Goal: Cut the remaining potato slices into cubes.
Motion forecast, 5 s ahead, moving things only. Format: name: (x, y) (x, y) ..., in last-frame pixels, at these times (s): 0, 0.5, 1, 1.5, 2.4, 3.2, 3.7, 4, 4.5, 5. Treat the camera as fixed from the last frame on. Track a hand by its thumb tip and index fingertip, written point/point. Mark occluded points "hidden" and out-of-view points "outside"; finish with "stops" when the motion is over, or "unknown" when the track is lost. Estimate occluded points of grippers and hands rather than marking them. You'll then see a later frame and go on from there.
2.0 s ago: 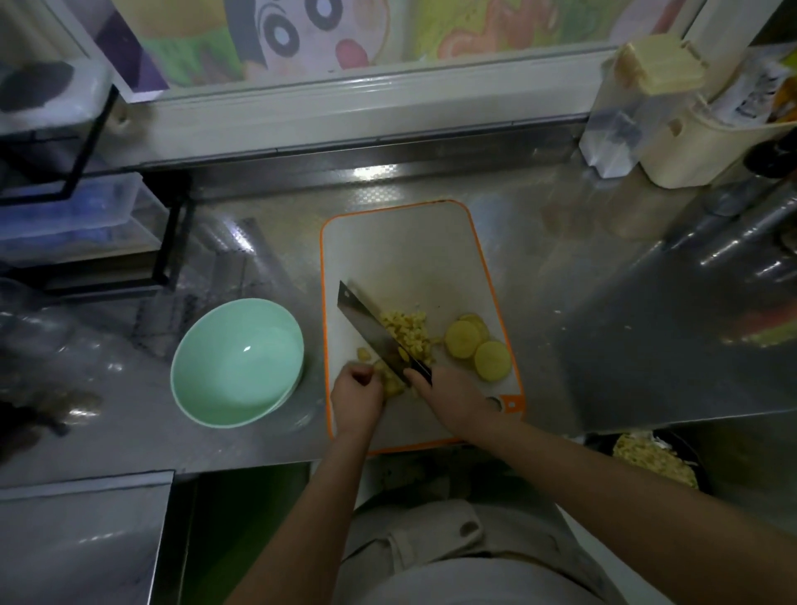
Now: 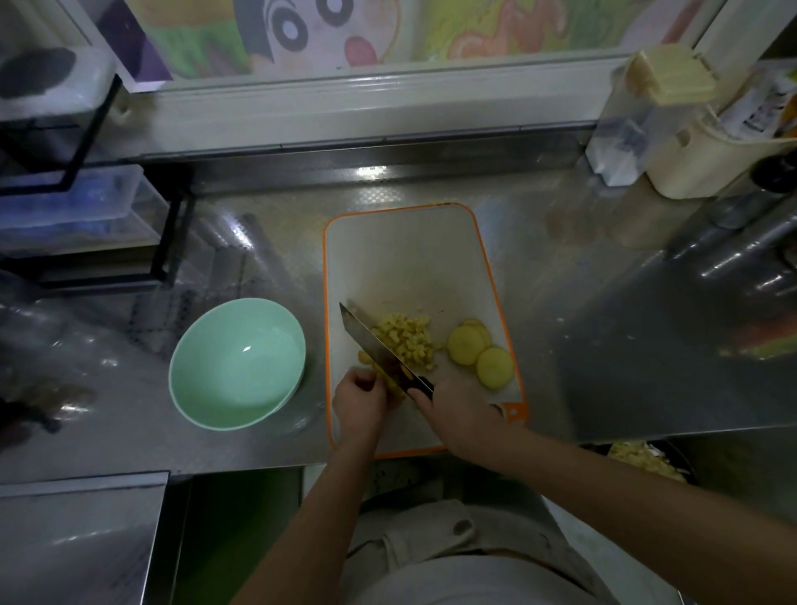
left hand: (382, 377)/(384, 379) (380, 378)/(385, 380) (378, 377)/(380, 377) (362, 368)/(362, 359) (378, 375)/(370, 373) (380, 378)/(379, 379) stops
right hand: (418, 389)/(410, 373) (425, 397)/(396, 365) (433, 393)/(406, 356) (403, 390)/(421, 395) (413, 372)/(423, 395) (420, 384)/(441, 401) (418, 391)/(439, 404) (413, 391)/(434, 415) (402, 379)/(416, 388) (420, 397)/(435, 408)

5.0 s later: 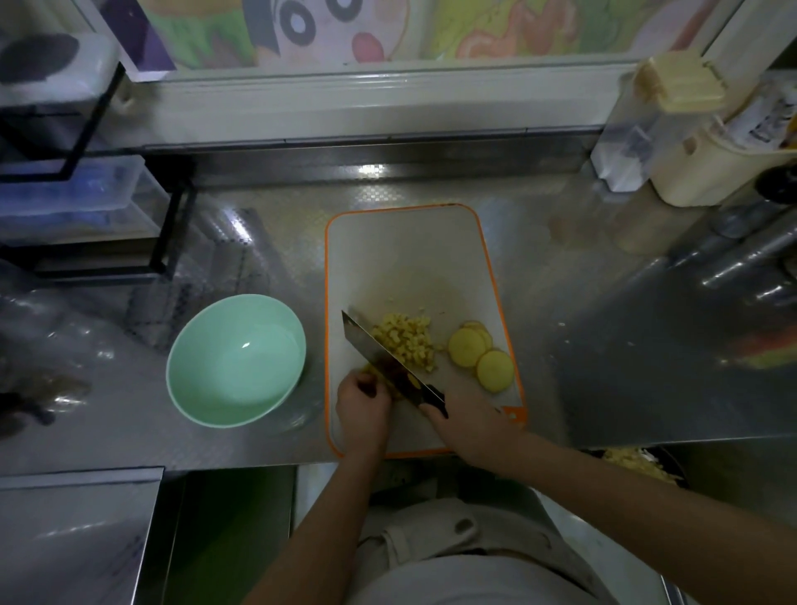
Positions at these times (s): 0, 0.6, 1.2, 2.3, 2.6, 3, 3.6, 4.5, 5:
cleaver with black handle: (385, 361) (372, 353) (367, 346) (386, 354) (387, 354) (387, 354) (383, 353) (377, 348) (375, 353)
right hand: (420, 398)/(434, 410) (409, 397)/(420, 415) (403, 386)/(413, 392) (419, 388)/(440, 405) (419, 390)/(439, 408) (420, 392)/(444, 409) (414, 389)/(436, 405) (409, 386)/(429, 406) (408, 396)/(427, 415)

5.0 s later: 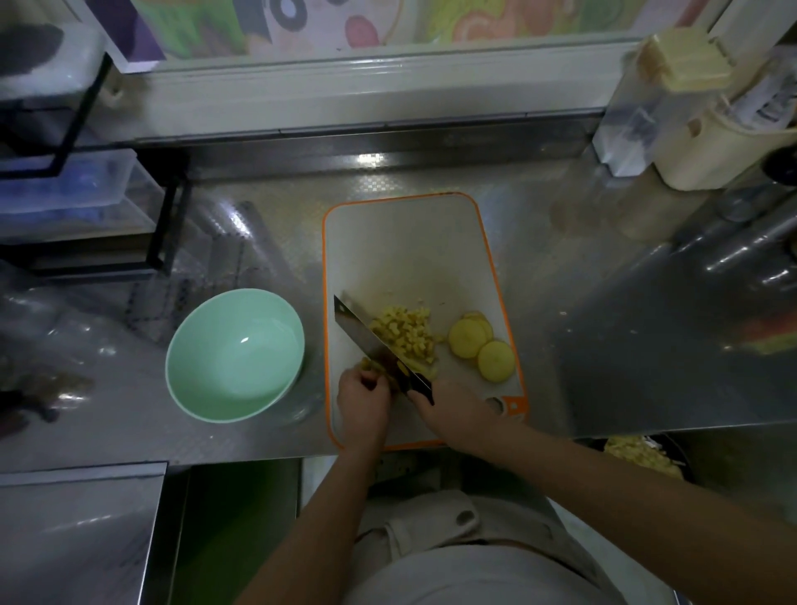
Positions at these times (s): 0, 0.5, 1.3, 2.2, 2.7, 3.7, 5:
cleaver with black handle: (375, 346) (360, 334) (371, 326) (362, 339) (360, 334) (396, 312) (429, 389)
bunch of potato slices and strips: (382, 371) (378, 365) (384, 374) (394, 367) (394, 365) (397, 361) (421, 366)
left hand: (378, 375)/(378, 381) (380, 375)/(380, 384) (370, 364)/(363, 378) (363, 368)/(369, 376) (363, 368)/(366, 377) (354, 355)/(357, 333) (435, 376)/(444, 349)
right hand: (408, 388)/(427, 407) (397, 376)/(413, 393) (400, 370)/(414, 392) (388, 386)/(399, 403) (387, 375)/(397, 386) (440, 355)/(451, 391) (447, 410)/(469, 392)

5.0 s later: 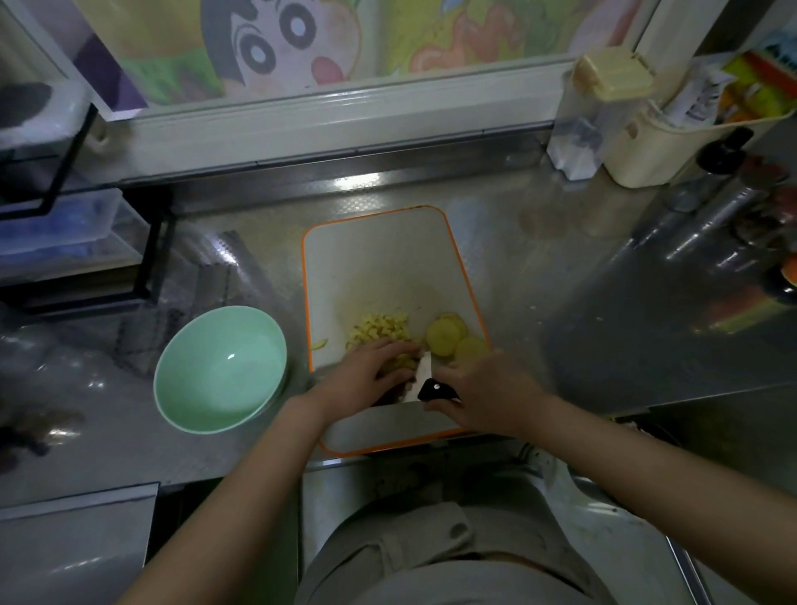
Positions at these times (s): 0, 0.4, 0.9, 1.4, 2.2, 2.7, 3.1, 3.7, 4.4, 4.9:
cleaver with black handle: (406, 383) (403, 386) (406, 387) (422, 375) (426, 326) (423, 325) (405, 323) (384, 332) (368, 319) (383, 312)
bunch of potato slices and strips: (398, 364) (379, 358) (364, 352) (365, 346) (397, 372) (395, 366) (372, 364) stops
left hand: (412, 372)/(420, 347) (381, 357)/(387, 342) (371, 362)/(362, 338) (370, 352)/(361, 337) (390, 412)/(397, 371) (377, 396)/(379, 373) (353, 326)/(351, 331) (354, 353)/(349, 338) (322, 336)/(321, 331) (343, 348)/(338, 326)
right hand: (424, 401)/(444, 383) (447, 419)/(453, 388) (455, 407)/(461, 387) (468, 399)/(474, 385) (460, 363)/(473, 389) (456, 363)/(465, 386) (440, 357)/(450, 381) (422, 354)/(442, 381) (402, 349)/(426, 374) (414, 344)/(441, 372)

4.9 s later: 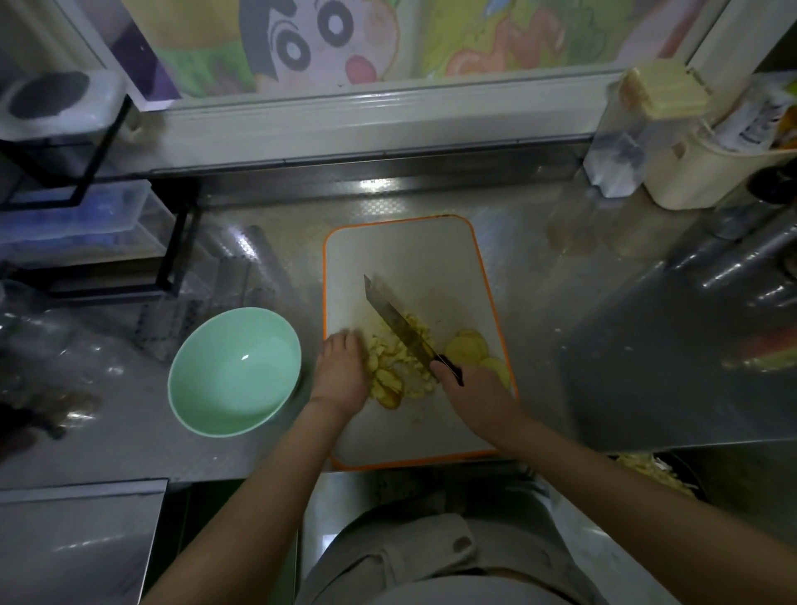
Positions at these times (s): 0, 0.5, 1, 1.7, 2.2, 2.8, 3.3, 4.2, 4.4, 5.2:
cleaver with black handle: (403, 328) (398, 342) (415, 329) (412, 335) (381, 347) (410, 316) (389, 338) (404, 351) (402, 346) (404, 330)
bunch of potato slices and strips: (386, 380) (386, 377) (400, 369) (402, 379) (394, 382) (404, 375) (383, 384) (389, 385) (389, 385) (392, 380)
left hand: (359, 358)/(355, 335) (405, 384)/(373, 353) (409, 364)/(387, 348) (395, 369)/(397, 366) (404, 385)/(398, 374) (395, 351)/(399, 340) (361, 359)/(366, 351) (402, 395)/(389, 365) (402, 394)/(387, 363) (406, 377)/(391, 356)
right hand: (433, 362)/(459, 395) (431, 373)/(456, 402) (444, 360)/(466, 394) (446, 364)/(473, 398) (419, 366)/(452, 391) (439, 343)/(461, 378) (426, 366)/(459, 393) (438, 386)/(456, 414) (437, 380)/(455, 405) (435, 357)/(462, 386)

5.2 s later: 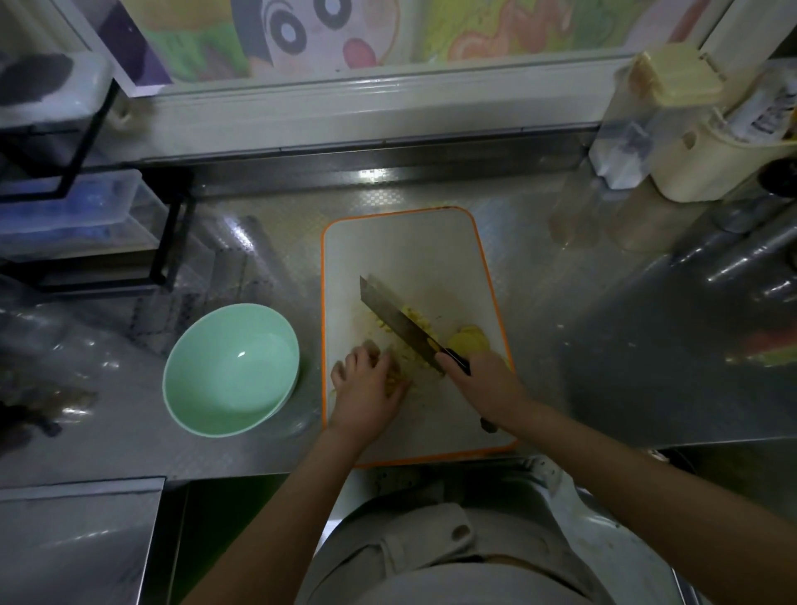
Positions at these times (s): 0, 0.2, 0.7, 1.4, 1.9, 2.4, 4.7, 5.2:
cleaver with black handle: (405, 327) (405, 324) (403, 329) (396, 348) (389, 346) (386, 338) (383, 339) (394, 343)
left hand: (406, 374)/(391, 353) (404, 364)/(395, 339) (400, 399)/(394, 355) (396, 397)/(390, 369) (393, 402)/(392, 370) (390, 401)/(390, 376) (394, 391)/(393, 380) (389, 386)/(388, 368)
right hand: (436, 355)/(463, 385) (437, 355)/(465, 384) (437, 363)/(466, 393) (428, 384)/(436, 408) (428, 382)/(434, 392) (423, 371)/(437, 396) (420, 367)/(436, 389) (431, 370)/(454, 396)

